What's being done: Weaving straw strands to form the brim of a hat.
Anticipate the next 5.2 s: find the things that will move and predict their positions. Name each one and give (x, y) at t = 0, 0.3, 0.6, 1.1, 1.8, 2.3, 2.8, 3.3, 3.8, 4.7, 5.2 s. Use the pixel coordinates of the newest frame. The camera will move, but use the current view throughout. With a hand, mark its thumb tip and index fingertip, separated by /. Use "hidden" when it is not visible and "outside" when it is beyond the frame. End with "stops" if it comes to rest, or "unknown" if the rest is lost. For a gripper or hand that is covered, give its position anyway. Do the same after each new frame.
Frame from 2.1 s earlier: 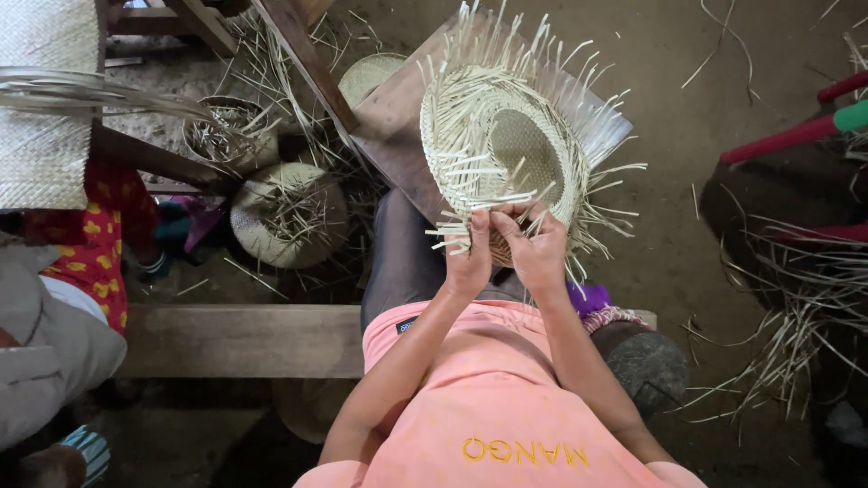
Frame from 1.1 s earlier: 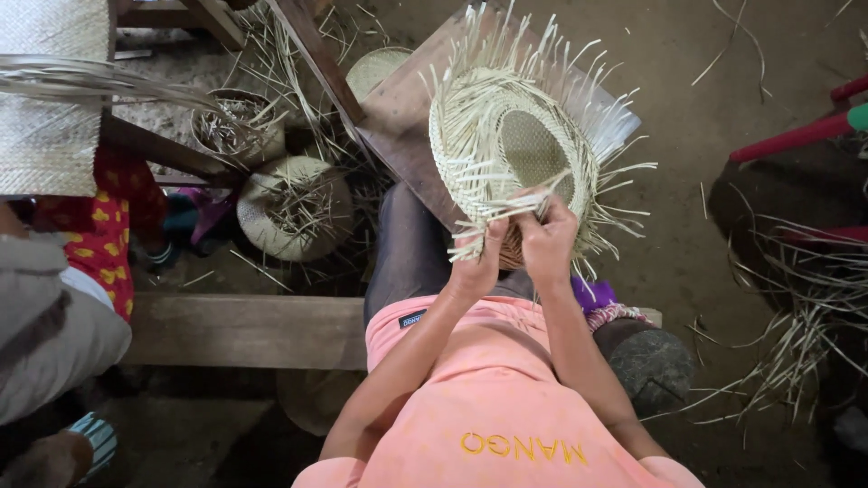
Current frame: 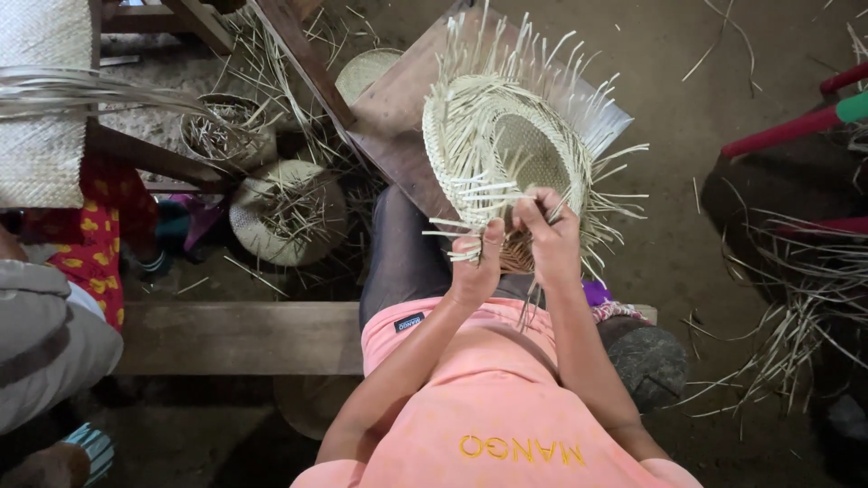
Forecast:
left hand: (498, 224)/(510, 238) (496, 217)/(516, 225) (501, 222)/(515, 232) (497, 231)/(509, 246) (469, 214)/(484, 236) (483, 218)/(495, 236) (476, 222)/(489, 236) (486, 224)/(498, 228) (488, 233)/(497, 232) (493, 224)/(494, 247) (488, 224)/(498, 246)
right hand: (516, 200)/(521, 209) (503, 213)/(508, 211) (518, 204)/(521, 207) (505, 214)/(508, 216) (491, 214)/(492, 226) (497, 213)/(502, 218) (490, 220)/(493, 220) (491, 209)/(494, 212) (496, 209)/(502, 212) (519, 209)/(520, 211) (508, 216)/(509, 217)

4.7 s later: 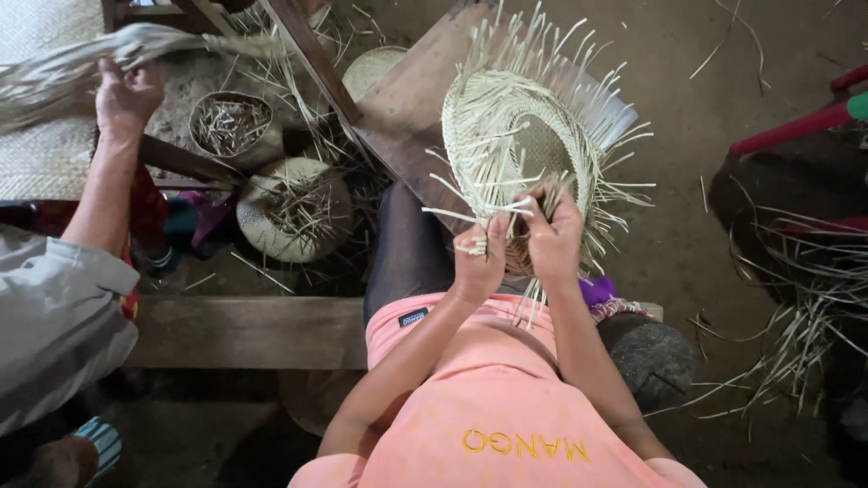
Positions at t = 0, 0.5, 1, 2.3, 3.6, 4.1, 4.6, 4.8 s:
unfinished woven straw hat: (519, 153) (520, 149) (522, 148) (515, 158) (517, 163) (520, 158) (529, 150) (510, 133)
left hand: (497, 217)/(498, 240) (492, 216)/(502, 239) (498, 212)/(503, 226) (498, 221)/(512, 239) (515, 230)/(527, 244) (508, 227)/(528, 244) (517, 200)/(518, 201) (502, 199)/(514, 202)
right hand: (523, 201)/(524, 204) (511, 208)/(513, 209) (516, 202)/(514, 200) (511, 212)/(517, 206) (527, 204)/(528, 211) (518, 220)/(519, 215) (532, 205)/(533, 206) (531, 196)/(534, 198)

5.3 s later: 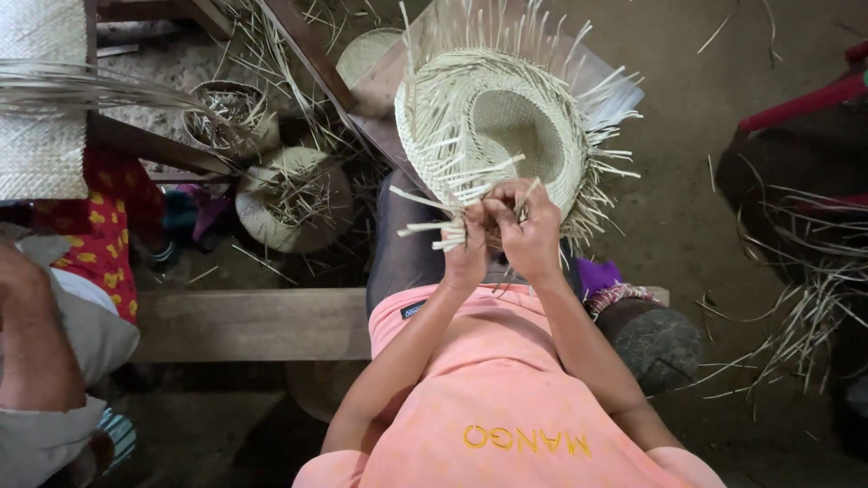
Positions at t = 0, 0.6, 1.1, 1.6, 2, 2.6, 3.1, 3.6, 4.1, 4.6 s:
left hand: (479, 209)/(493, 206) (477, 210)/(499, 214) (485, 203)/(497, 212) (493, 212)/(505, 224) (486, 214)/(505, 236) (488, 217)/(493, 214) (492, 212)/(500, 218) (490, 207)/(507, 230) (493, 223)/(500, 230) (493, 214)/(509, 225)
right hand: (489, 197)/(493, 201) (486, 203)/(493, 200) (498, 186)/(502, 203) (507, 198)/(509, 198) (496, 200)/(504, 205) (499, 197)/(504, 196) (499, 204)/(504, 206) (498, 210)/(505, 201) (507, 190)/(507, 198) (505, 202)/(509, 201)

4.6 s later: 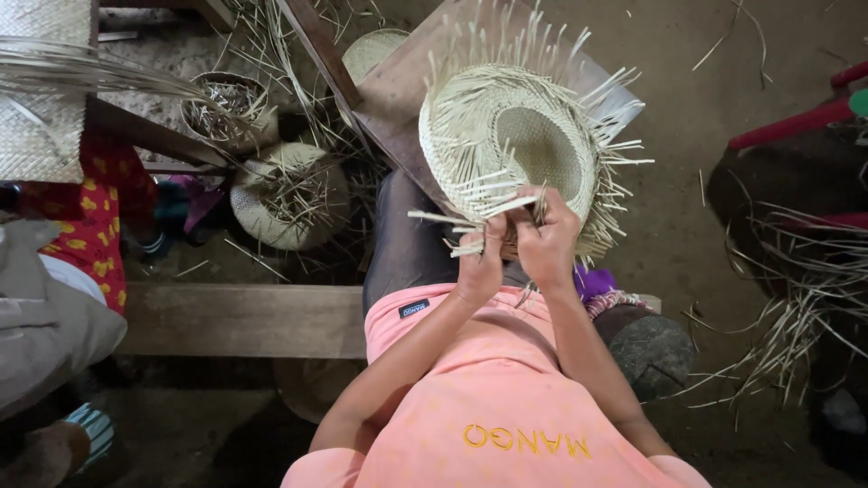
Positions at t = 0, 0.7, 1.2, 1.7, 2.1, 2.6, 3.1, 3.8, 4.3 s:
unfinished woven straw hat: (507, 146) (509, 147) (516, 144) (512, 154) (517, 148) (509, 152) (495, 162) (478, 150) (477, 147)
left hand: (499, 216)/(513, 228) (496, 219)/(511, 236) (495, 207)/(507, 208) (511, 218)/(524, 231) (500, 211)/(520, 231) (504, 219)/(513, 231) (470, 189)/(484, 199) (446, 197)/(450, 193) (446, 206)/(466, 207)
right hand: (511, 204)/(516, 204) (506, 208)/(511, 204) (512, 195)/(513, 195) (527, 201)/(526, 204) (510, 211)/(517, 212) (523, 203)/(519, 207) (602, 395)/(568, 405) (626, 152)/(604, 206) (462, 197)/(469, 186)

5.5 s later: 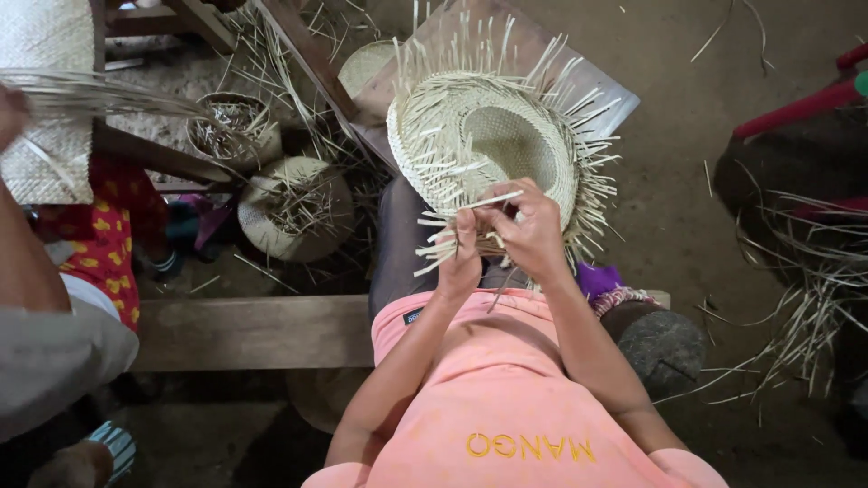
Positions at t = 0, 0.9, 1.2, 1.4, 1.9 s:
left hand: (463, 210)/(489, 215) (486, 222)/(497, 227) (472, 210)/(483, 226) (466, 209)/(495, 226) (483, 229)/(492, 238)
right hand: (471, 209)/(485, 204) (488, 193)/(492, 199) (494, 189)/(490, 194) (477, 204)/(485, 200) (498, 189)/(497, 189)

